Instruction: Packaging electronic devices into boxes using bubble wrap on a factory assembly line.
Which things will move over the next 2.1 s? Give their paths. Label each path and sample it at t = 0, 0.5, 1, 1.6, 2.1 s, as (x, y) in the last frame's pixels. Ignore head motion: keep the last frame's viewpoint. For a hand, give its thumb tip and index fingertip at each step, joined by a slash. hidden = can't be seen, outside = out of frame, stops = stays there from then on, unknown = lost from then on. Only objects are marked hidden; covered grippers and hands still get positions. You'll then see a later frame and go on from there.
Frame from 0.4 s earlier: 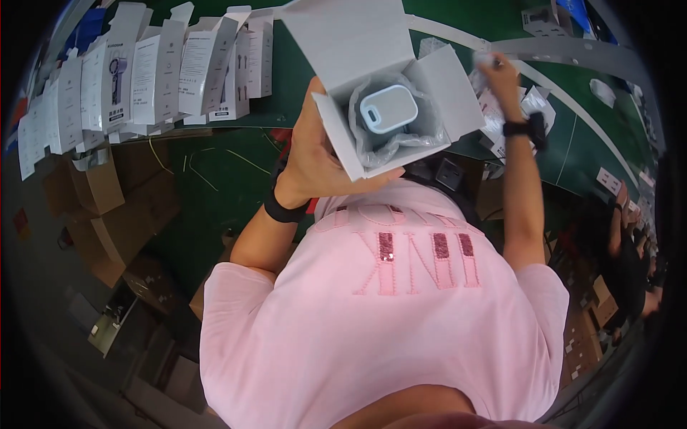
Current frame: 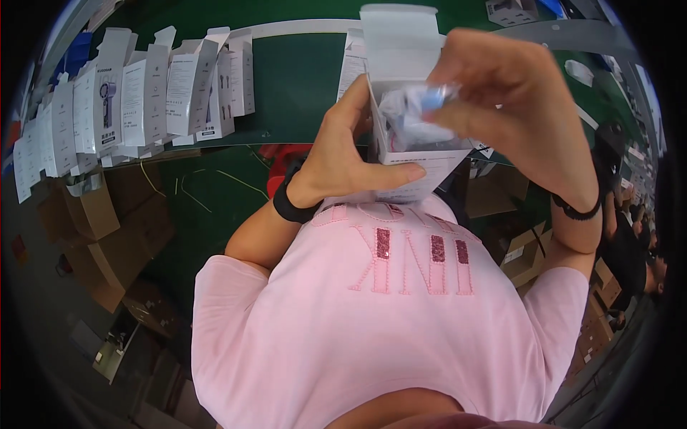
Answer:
white product box: (416, 139) (440, 171) (464, 169) (468, 174) (507, 160)
left hand: (416, 177)/(406, 82) (444, 177)/(442, 92) (460, 171)/(461, 92) (464, 171)/(459, 105) (500, 101)/(466, 43)
right hand: (440, 122)/(440, 97) (464, 162)/(472, 159) (510, 140)/(498, 88) (503, 156)/(489, 136) (524, 160)/(529, 123)

